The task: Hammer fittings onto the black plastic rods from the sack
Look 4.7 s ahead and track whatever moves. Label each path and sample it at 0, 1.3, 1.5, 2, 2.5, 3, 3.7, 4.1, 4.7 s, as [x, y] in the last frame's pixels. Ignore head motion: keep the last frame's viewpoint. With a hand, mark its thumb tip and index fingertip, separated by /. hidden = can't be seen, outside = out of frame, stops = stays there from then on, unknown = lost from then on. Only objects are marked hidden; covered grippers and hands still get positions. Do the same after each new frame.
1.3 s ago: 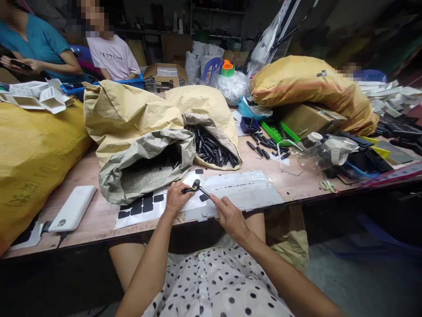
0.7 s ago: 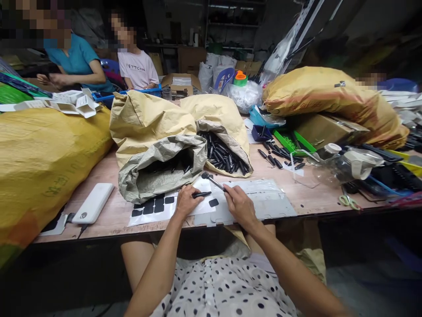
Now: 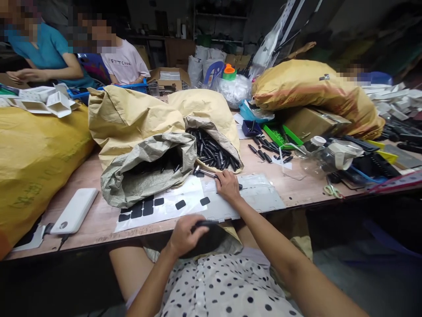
small metal hammer with black grip: [218, 179] [218, 179] [217, 179] [218, 179] [215, 185] [214, 201] [215, 180] stops
black plastic rod: hidden hidden hidden [194, 192] [195, 193] [192, 194] [195, 194] [198, 204] hidden
left hand: [203, 225]/[205, 221] [158, 169]/[157, 167] [157, 171]/[156, 168] [193, 194]/[195, 191] [194, 196]/[195, 193] [194, 195]/[195, 193] [194, 197]/[194, 195] [197, 207]/[199, 204] [192, 244]/[196, 238]
right hand: [216, 179]/[214, 176] [216, 180]/[214, 177] [216, 180]/[214, 177] [213, 180]/[212, 175] [213, 185]/[209, 183] [217, 204]/[209, 199] [211, 181]/[207, 177] [209, 178]/[207, 175] [209, 177]/[207, 175]

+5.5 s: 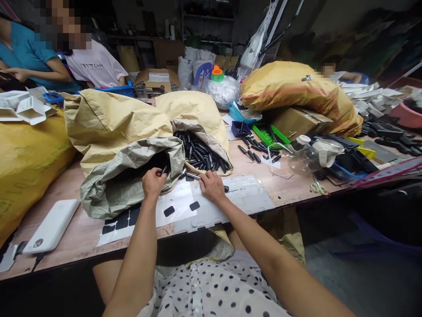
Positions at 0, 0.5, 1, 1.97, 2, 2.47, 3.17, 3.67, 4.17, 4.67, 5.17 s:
small metal hammer with black grip: [204, 180] [205, 179] [204, 180] [206, 197] [206, 199] [200, 207] [204, 181] stops
black plastic rod: [163, 172] [181, 200] [180, 201] [182, 199] [182, 199] [179, 199] [181, 200] [190, 230] hidden hidden hidden
left hand: [165, 175]/[163, 173] [180, 204]/[182, 199] [180, 203]/[180, 199] [180, 201]/[182, 198] [180, 201]/[182, 198] [180, 200]/[182, 198] [179, 201]/[181, 199] [184, 231]/[188, 227] unknown
right hand: [200, 180]/[198, 177] [200, 180]/[198, 177] [200, 180]/[198, 177] [204, 197]/[199, 192] [205, 200]/[199, 194] [201, 210]/[193, 203] [199, 182]/[194, 179] [191, 179]/[193, 176] stops

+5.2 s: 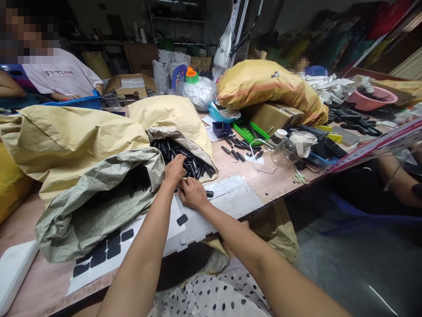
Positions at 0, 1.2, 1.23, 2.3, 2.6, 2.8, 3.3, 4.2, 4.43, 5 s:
small metal hammer with black grip: [189, 189] [190, 190] [189, 190] [190, 190] [190, 189] [192, 191] [190, 208] [197, 195] stops
left hand: [179, 166]/[186, 158] [168, 206]/[170, 206] [168, 206]/[170, 206] [163, 211]/[166, 208] [166, 212]/[167, 205] [167, 212]/[169, 206] [167, 212]/[170, 207] [163, 209]/[168, 205] [162, 210]/[167, 206] [167, 211]/[168, 206]
right hand: [179, 190]/[179, 185] [179, 188]/[180, 186] [179, 188]/[180, 186] [179, 188]/[180, 185] [180, 188]/[180, 186] [184, 191]/[183, 191] [190, 212]/[178, 203] [195, 196]/[190, 188] stops

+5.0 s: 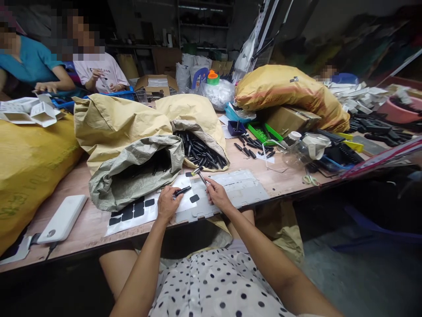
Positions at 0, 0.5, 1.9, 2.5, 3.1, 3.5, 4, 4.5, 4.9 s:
small metal hammer with black grip: [206, 184] [202, 197] [201, 183] [202, 183] [201, 183] [201, 183] [202, 183] [204, 197] [204, 199]
black plastic rod: [182, 191] [181, 193] [200, 242] hidden hidden hidden hidden hidden hidden
left hand: [180, 194]/[181, 190] [180, 194]/[182, 191] [197, 240]/[199, 237] [195, 237]/[198, 235] [160, 169]/[156, 169] [155, 170]/[154, 169] [179, 199]/[181, 196] stops
right hand: [205, 184]/[200, 178] [202, 199]/[193, 191] [195, 182]/[192, 180] [195, 183]/[192, 180] [195, 183]/[192, 181] [194, 182]/[192, 179] [195, 182]/[192, 179] [204, 197]/[195, 191] [204, 201]/[193, 193]

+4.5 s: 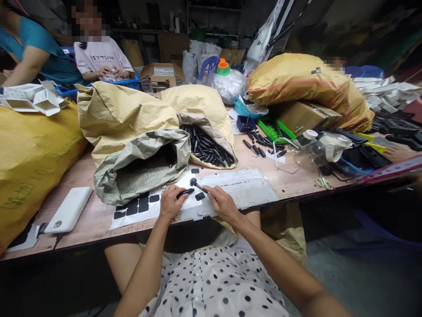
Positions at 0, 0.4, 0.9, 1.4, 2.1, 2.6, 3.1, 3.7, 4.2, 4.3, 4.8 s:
small metal hammer with black grip: [209, 194] [208, 195] [207, 186] [210, 177] [210, 177] [208, 177] [209, 177] [211, 178] [206, 197] [206, 198] [205, 189]
black plastic rod: hidden hidden hidden hidden hidden hidden [166, 167] [182, 193] stops
left hand: [185, 193]/[187, 190] [184, 193]/[187, 191] [184, 194]/[187, 191] [186, 197]/[187, 195] [197, 244]/[200, 242] [171, 161]/[170, 160] [167, 173]/[166, 169] [181, 194]/[183, 191] stops
right hand: [208, 194]/[200, 187] [208, 198]/[197, 190] [206, 187]/[197, 181] [201, 176]/[199, 173] [201, 176]/[199, 173] [201, 176]/[199, 174] [201, 176]/[199, 174] [203, 177]/[199, 174] [205, 196]/[196, 189] [204, 197]/[196, 190] [203, 191]/[195, 185]

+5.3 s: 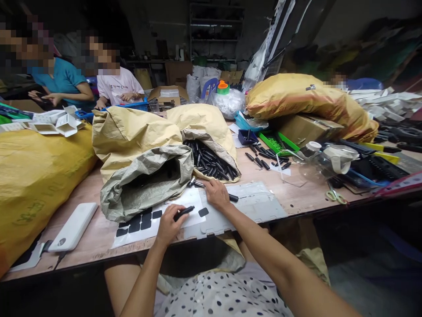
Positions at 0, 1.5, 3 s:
small metal hammer with black grip: [214, 190] [214, 191] [208, 206]
left hand: [187, 216]/[188, 213] [150, 185]/[150, 182] [184, 206]/[185, 203]
right hand: [205, 187]/[201, 184] [204, 189]/[203, 186] [208, 207]/[198, 199]

